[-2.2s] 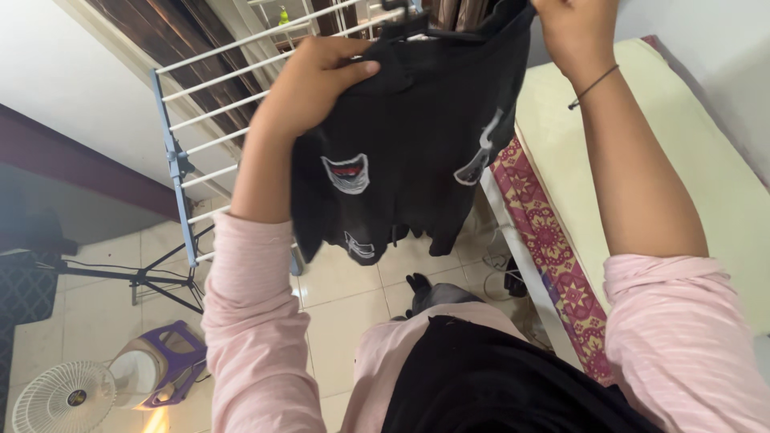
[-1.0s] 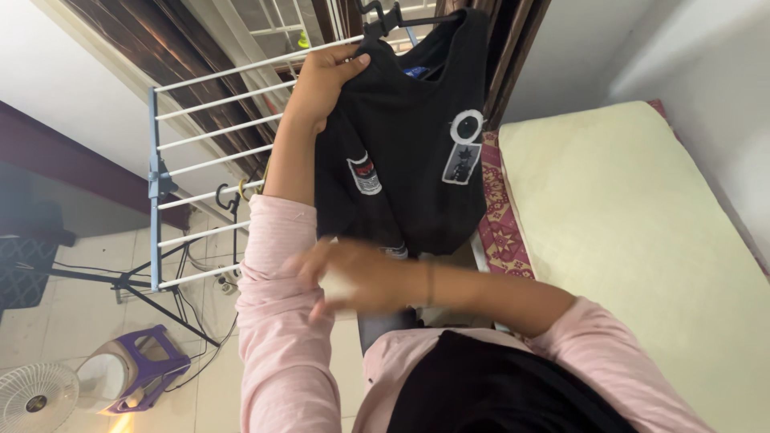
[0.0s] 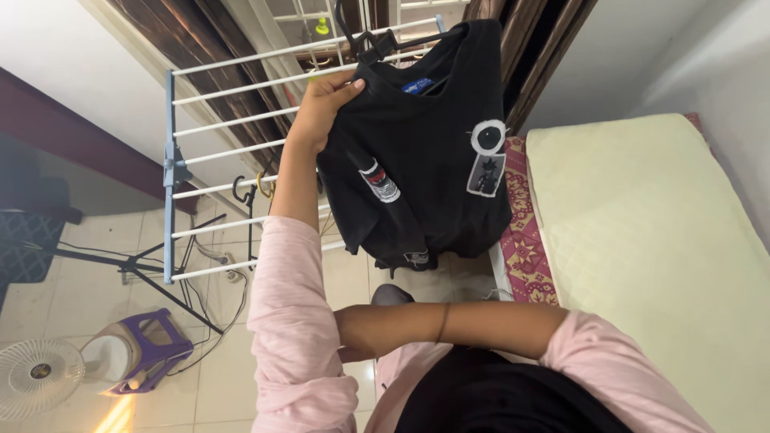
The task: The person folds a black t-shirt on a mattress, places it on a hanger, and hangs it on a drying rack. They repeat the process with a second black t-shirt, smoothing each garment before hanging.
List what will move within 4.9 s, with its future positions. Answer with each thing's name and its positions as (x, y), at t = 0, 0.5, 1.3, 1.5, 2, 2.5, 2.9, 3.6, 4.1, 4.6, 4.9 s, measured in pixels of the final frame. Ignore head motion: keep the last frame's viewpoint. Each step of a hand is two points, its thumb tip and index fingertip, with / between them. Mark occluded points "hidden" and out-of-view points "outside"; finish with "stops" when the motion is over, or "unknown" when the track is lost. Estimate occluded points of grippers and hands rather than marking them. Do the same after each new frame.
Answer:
black t-shirt with patches: (421, 156) (417, 147) (402, 211) (407, 215) (410, 206) (416, 217) (414, 230) (408, 249) (413, 237) (421, 248) (414, 239)
black plastic hanger: (378, 46) (371, 64) (402, 168) (407, 166) (448, 130) (435, 167) (424, 188) (410, 228) (465, 183) (390, 240) (356, 234)
left hand: (362, 84)/(371, 72) (356, 104)/(364, 89) (366, 189)/(371, 173) (378, 191)/(383, 174) (332, 178)/(320, 169) (358, 205)/(349, 192) (367, 212)/(354, 210) (358, 262)/(343, 247) (306, 263)/(288, 262) (384, 258)/(382, 246) (346, 248)/(346, 235)
right hand: (337, 365)/(317, 345) (376, 288)/(361, 267) (445, 175)/(447, 166) (435, 181)/(435, 166) (470, 146)/(475, 140) (461, 181)/(466, 169) (459, 203)/(464, 191) (454, 236)/(465, 231) (514, 192)/(527, 189) (450, 239)/(461, 227) (469, 235)/(473, 218)

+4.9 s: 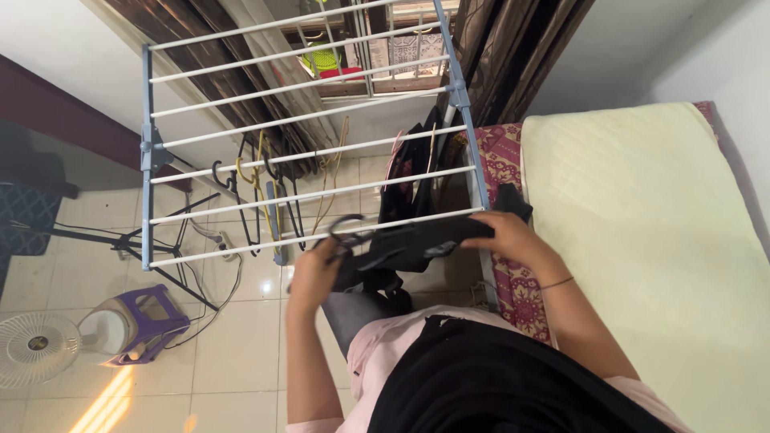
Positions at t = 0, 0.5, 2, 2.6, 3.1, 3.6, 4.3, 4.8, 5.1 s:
black t-shirt with patches: (409, 247) (399, 238) (361, 283) (280, 295) (316, 255) (346, 243) (357, 195) (368, 185) (365, 187)
black plastic hanger: (349, 242) (282, 240) (308, 273) (251, 292) (300, 274) (322, 242) (343, 192) (348, 184) (345, 180)
left hand: (339, 256)/(338, 243) (280, 257)/(276, 229) (287, 275)/(280, 256) (235, 292)/(223, 283) (295, 274)/(290, 275) (321, 242)/(321, 247) (343, 192)/(339, 198) (348, 180)/(344, 183) (351, 183)/(348, 181)
right hand: (467, 242)/(472, 223) (522, 209)/(529, 205) (450, 262)/(456, 257) (444, 267)/(451, 265) (449, 249)/(451, 248) (456, 242)/(459, 240) (461, 236)/(462, 236) stops

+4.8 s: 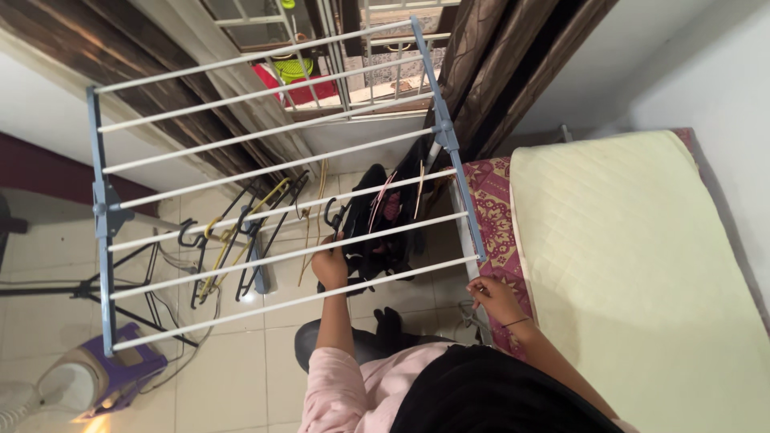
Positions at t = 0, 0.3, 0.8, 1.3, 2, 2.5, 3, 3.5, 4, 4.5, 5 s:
black t-shirt with patches: (361, 223) (357, 223) (345, 227) (344, 233) (344, 233) (344, 233) (344, 233) (344, 233) hidden hidden hidden
black plastic hanger: (338, 219) (335, 213) (329, 205) (329, 205) (329, 205) (329, 205) hidden hidden hidden hidden hidden
left hand: (341, 234)/(336, 234) (343, 234)/(340, 230) (335, 263)/(323, 259) (318, 286)/(305, 280) (371, 320)/(369, 311) (415, 317)/(413, 287) (520, 381)/(547, 345) outside outside outside outside
right hand: (468, 289)/(467, 286) (466, 286)/(465, 283) (467, 284)/(464, 281) (464, 285)/(463, 284) (481, 295)/(481, 292) (520, 366)/(543, 350) outside outside outside outside outside

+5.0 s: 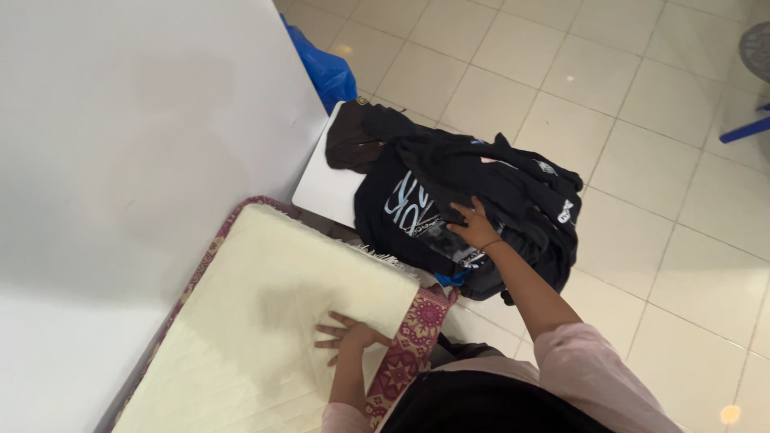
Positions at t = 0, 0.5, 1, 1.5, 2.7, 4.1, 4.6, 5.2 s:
black Dream Theater t-shirt: (475, 198) (468, 215) (459, 215) (396, 284) (437, 430) outside (312, 421) (330, 335)
left hand: (395, 339)/(326, 313) (394, 340)/(325, 313) (396, 343)/(331, 313) (365, 316)/(312, 309) outside outside outside (232, 368)/(206, 367)
right hand: (446, 225)/(451, 201) (443, 227)/(453, 210) (435, 224)/(435, 224) (370, 337)/(365, 327) (475, 430)/(480, 415) outside (306, 257)/(317, 243) (301, 239)/(298, 222)

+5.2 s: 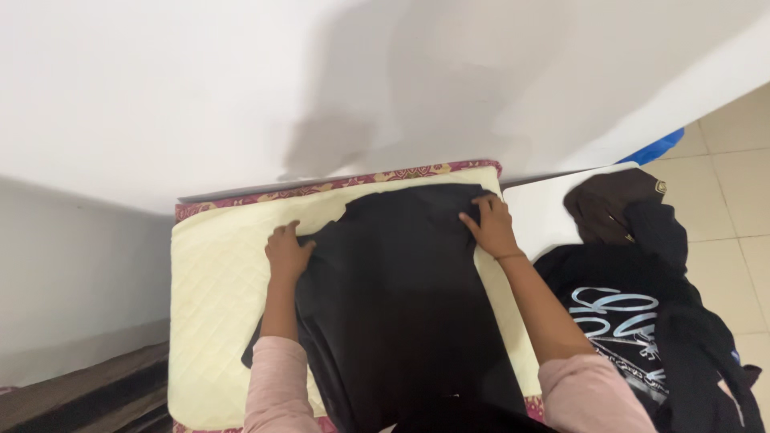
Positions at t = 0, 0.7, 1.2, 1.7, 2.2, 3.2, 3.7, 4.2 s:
black Dream Theater t-shirt: (403, 307) (357, 317) (383, 357) (343, 387) outside outside (340, 383) (339, 349)
left hand: (309, 241)/(295, 220) (357, 257)/(328, 252) (358, 309)/(341, 297) (282, 386)/(269, 361) outside outside (215, 351)/(221, 345) (227, 281)/(232, 271)
right hand: (461, 212)/(474, 198) (394, 305)/(382, 290) (437, 275)/(434, 259) (428, 361)/(428, 346) outside/(483, 410) (491, 401)/(495, 390) (449, 282)/(458, 275) (421, 233)/(427, 225)

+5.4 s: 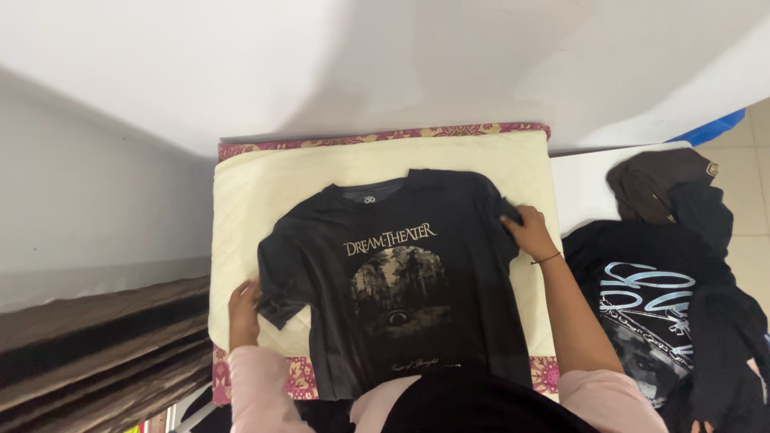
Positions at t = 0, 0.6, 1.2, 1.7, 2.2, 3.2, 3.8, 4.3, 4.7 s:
black Dream Theater t-shirt: (397, 289) (401, 281) (406, 280) (408, 281) (411, 292) (409, 346) (409, 346) (411, 358) (405, 362)
left hand: (254, 275)/(253, 269) (231, 256)/(230, 254) (217, 274)/(221, 279) (289, 307)/(273, 319) (309, 335)/(298, 331) (194, 242)/(198, 248) (332, 351)/(321, 343) (329, 401)/(305, 396) (334, 420)/(312, 412)
right hand: (501, 211)/(510, 206) (539, 176)/(566, 174) (560, 204)/(563, 208) (556, 241)/(565, 245) (520, 293)/(537, 286) outside (486, 427)/(496, 406) (528, 426)/(540, 425) (550, 424)/(556, 421)

